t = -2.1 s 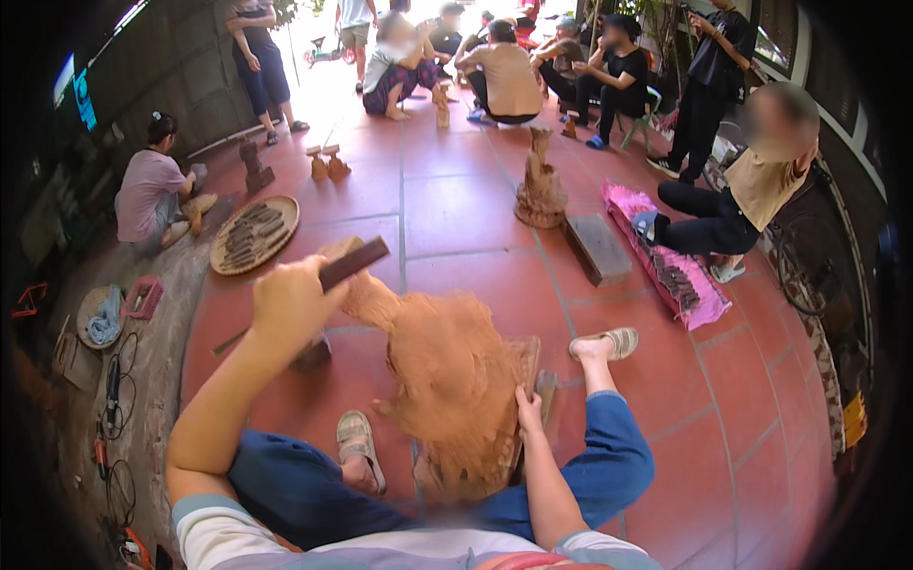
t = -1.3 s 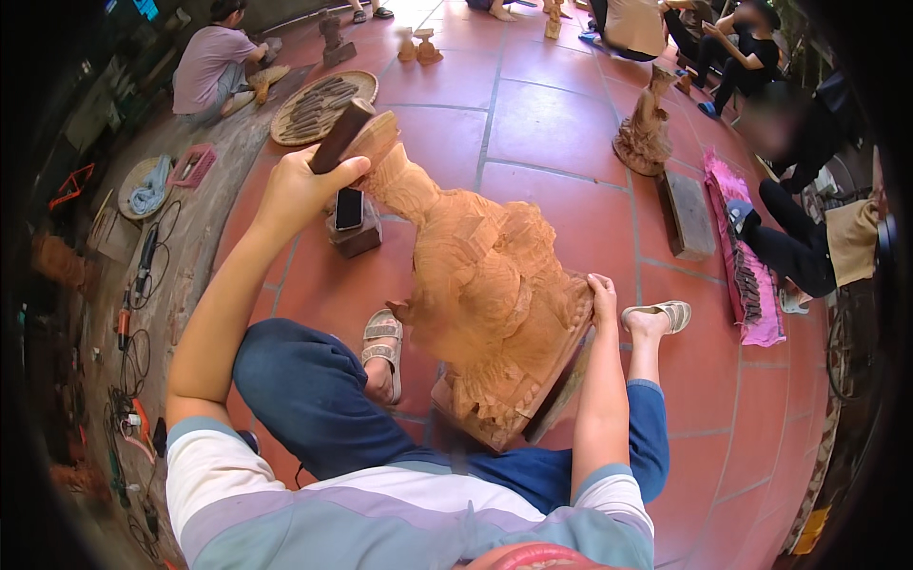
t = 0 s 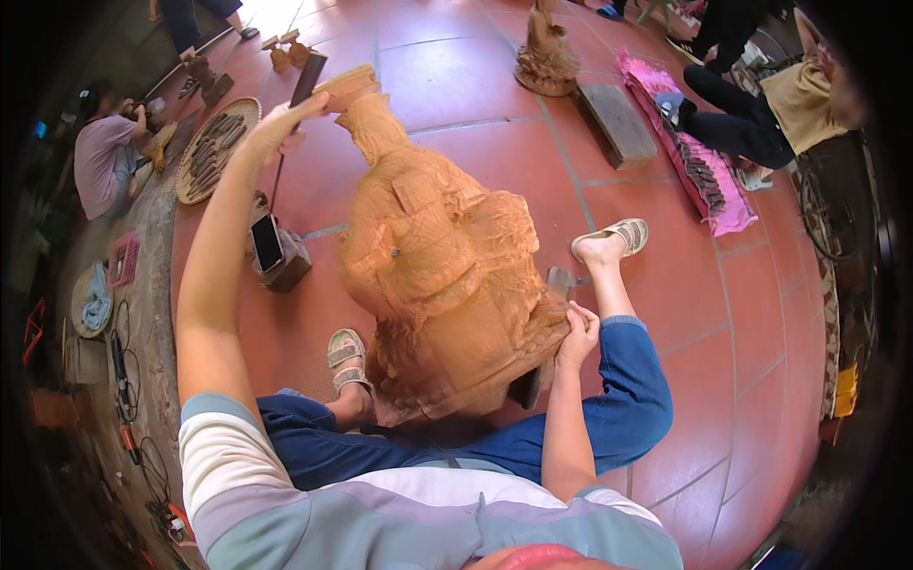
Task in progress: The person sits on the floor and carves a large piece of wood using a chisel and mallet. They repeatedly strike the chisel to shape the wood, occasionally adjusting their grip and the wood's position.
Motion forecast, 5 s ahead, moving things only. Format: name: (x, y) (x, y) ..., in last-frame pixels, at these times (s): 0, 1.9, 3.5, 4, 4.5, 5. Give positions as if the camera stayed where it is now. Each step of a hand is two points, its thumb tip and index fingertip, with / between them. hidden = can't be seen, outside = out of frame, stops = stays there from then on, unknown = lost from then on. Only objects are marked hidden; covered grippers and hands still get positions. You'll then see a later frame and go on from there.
large carved wooden statue: (439, 264) (425, 243) (452, 259) stops
dark-handled chisel: (292, 121) (325, 242) (482, 358) (509, 404) (547, 432) (529, 359)
wooden club mallet: (542, 346) (542, 346) hidden (563, 323) (665, 397) (627, 445)
left hand: (325, 98)/(319, 116) (348, 229)/(347, 224) (504, 373)/(505, 368) (538, 413)/(548, 384) (586, 455)/(598, 424) (566, 399)/(582, 368)
right hand: (569, 312)/(578, 309) (531, 268)/(564, 257) (581, 285)/(584, 282) (544, 326)/(551, 324) (644, 397)/(653, 373) (572, 462)/(607, 439)

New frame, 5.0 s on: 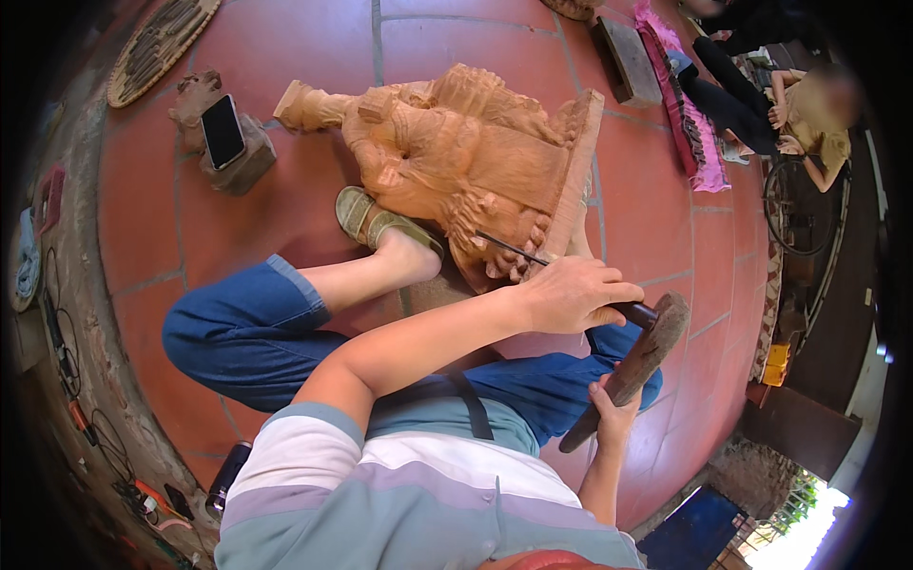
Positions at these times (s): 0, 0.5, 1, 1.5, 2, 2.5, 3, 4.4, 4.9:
dark-handled chisel: (578, 281) (567, 298) (570, 280) (568, 270) (565, 261) (572, 272) (573, 267) (554, 280) (535, 285)
wooden club mallet: (631, 370) (626, 370) (626, 383) (637, 373) (639, 376) (640, 376) (631, 360) (664, 366) (622, 355)
left hand: (616, 326)/(635, 297) (606, 355)/(600, 322) (621, 329)/(605, 301) unknown
right hand: (592, 385)/(620, 364) (590, 382)/(611, 366) (591, 390)/(615, 374) (602, 378)/(626, 361) (601, 379)/(627, 364) (607, 379)/(632, 364) (597, 373)/(623, 357) (606, 362)/(637, 349) (605, 356)/(632, 343)

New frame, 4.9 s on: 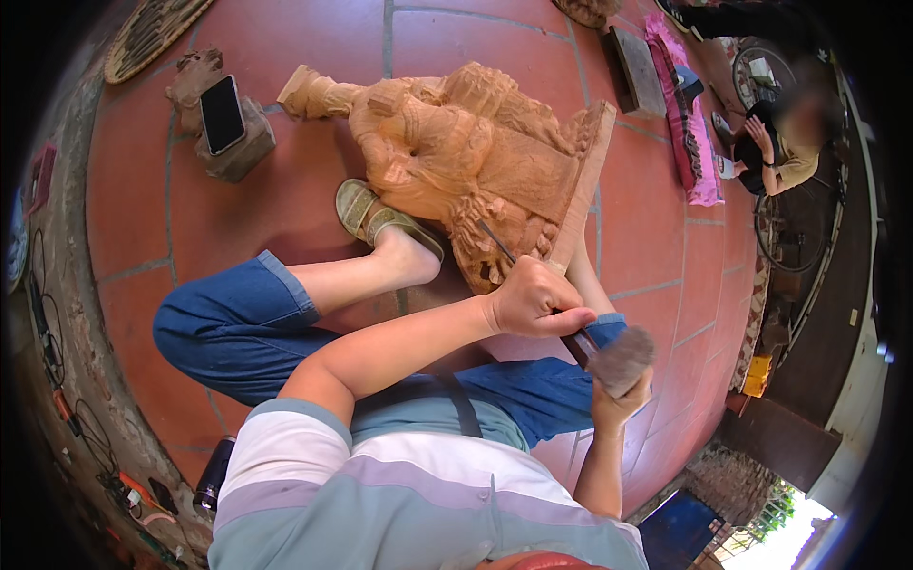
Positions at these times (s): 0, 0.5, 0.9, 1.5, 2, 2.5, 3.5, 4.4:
dark-handled chisel: (542, 296) (531, 287) (545, 299) (537, 295) (542, 281) (541, 260) (533, 258) (578, 293)
wooden club mallet: (621, 368) (592, 368) (634, 378) (663, 409) (617, 370) (686, 383) (688, 392) (630, 359)
left hand: (587, 317)/(568, 319) (573, 315)/(553, 316) (593, 325)/(568, 324) (586, 318)/(557, 321) (590, 292)/(564, 304) (583, 253)/(563, 278) (572, 244)/(570, 270) (614, 330)/(637, 299)
right hand: (602, 366)/(629, 354) (590, 368)/(611, 360) (597, 371)/(623, 358) (610, 375)/(652, 366) (617, 361)/(641, 350) (628, 354)/(660, 340) (623, 351)/(657, 333) (588, 379)/(615, 354)

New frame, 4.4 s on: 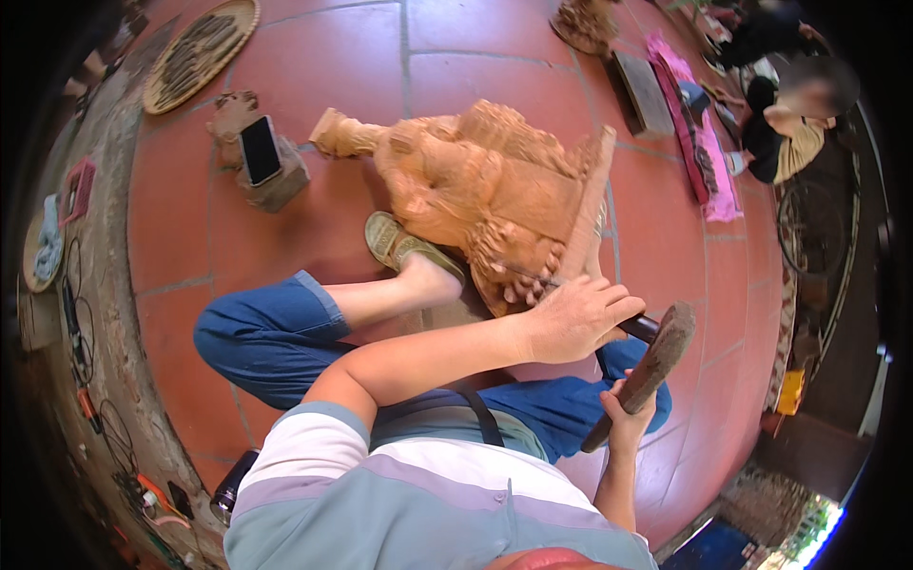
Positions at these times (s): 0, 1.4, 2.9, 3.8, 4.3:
dark-handled chisel: (585, 306) (574, 276) (590, 281) (587, 305) (589, 299)
wooden club mallet: (645, 375) (623, 334) (625, 348) (639, 396) (646, 398)
left hand: (621, 341)/(640, 308) (602, 300)/(614, 261) (621, 307)/(628, 284) (632, 334)/(623, 325) (638, 324)/(627, 319)
right hand: (603, 396)/(629, 371) (586, 375)/(599, 347) (598, 373)/(616, 340) (611, 406)/(629, 384) (608, 402)/(633, 382)

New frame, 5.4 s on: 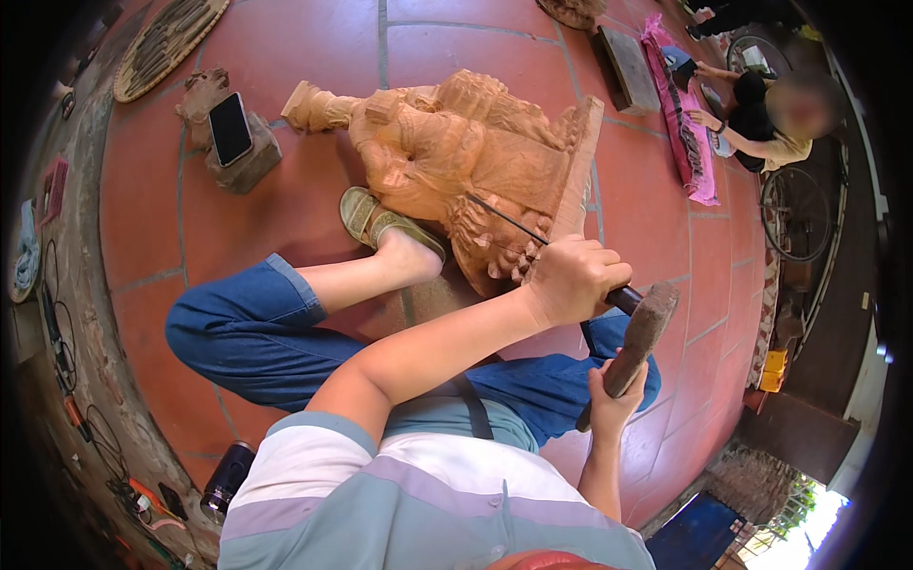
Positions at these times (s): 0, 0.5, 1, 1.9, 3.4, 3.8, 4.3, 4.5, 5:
dark-handled chisel: (564, 258) (571, 272) (569, 264) (548, 282) (523, 285) (516, 276) (506, 279) (501, 278) (521, 286)
wooden club mallet: (633, 351) (658, 371) (638, 341) (637, 359) (678, 380) (606, 348) (653, 401) (664, 389) (620, 372)
left hand: (615, 288)/(609, 285) (623, 298)/(616, 293) (632, 283)/(613, 282) (608, 311)/(585, 310) (581, 313)/(557, 312) (578, 301)/(554, 299) (561, 305)/(541, 303) (554, 299)/(534, 303) (579, 322)/(549, 322)
right hand: (594, 371)/(622, 353) (609, 376)/(641, 355) (602, 363)/(628, 348) (601, 364)/(627, 346) (613, 363)/(654, 346) (611, 352)/(631, 335) (604, 361)/(636, 348) (607, 357)/(634, 341) (611, 358)/(642, 333)

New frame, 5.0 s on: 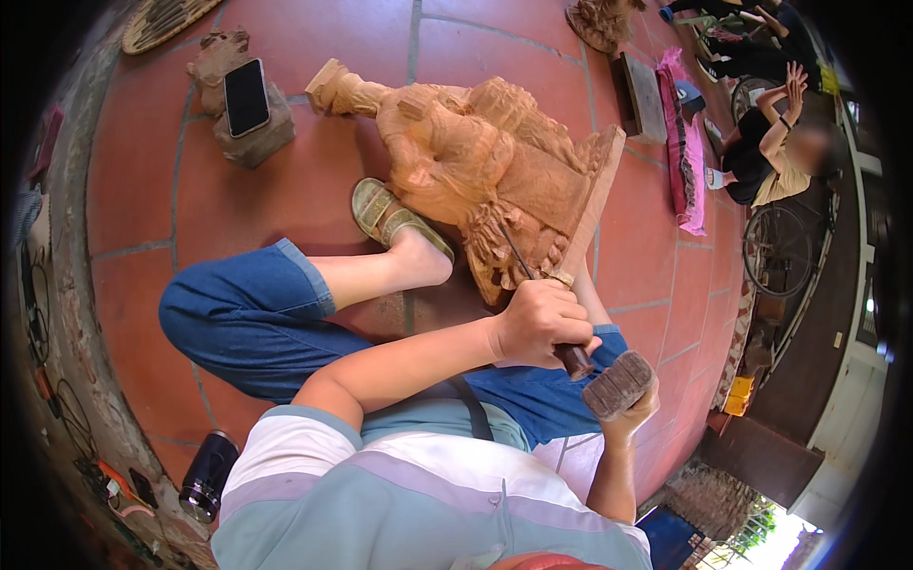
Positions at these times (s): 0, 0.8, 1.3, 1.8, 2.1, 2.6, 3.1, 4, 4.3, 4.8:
dark-handled chisel: (545, 304) (539, 294) (541, 286) (544, 290) (531, 279) (540, 279) (561, 301) (566, 302) (576, 306) (563, 293)
wooden club mallet: (618, 389) (658, 394) (684, 409) (663, 378) (616, 368) (669, 396) (645, 373) (608, 379) (614, 346) (620, 373)
left hand: (595, 342)/(569, 339) (590, 330)/(571, 325) (595, 317)/(571, 314) (594, 324)/(573, 323) (583, 306)/(559, 307) (586, 305)/(570, 305) (605, 346)/(589, 336) (594, 341)/(599, 335) (608, 328)/(604, 319) (595, 326)/(588, 317)
right hand: (609, 375)/(644, 356) (614, 376)/(645, 362) (619, 369)/(646, 356) (620, 371)/(653, 354) (626, 359)/(642, 341) (611, 373)/(634, 358) (601, 384)/(629, 365) (573, 395)/(598, 375) (599, 365)/(618, 356) (595, 352)/(615, 344)

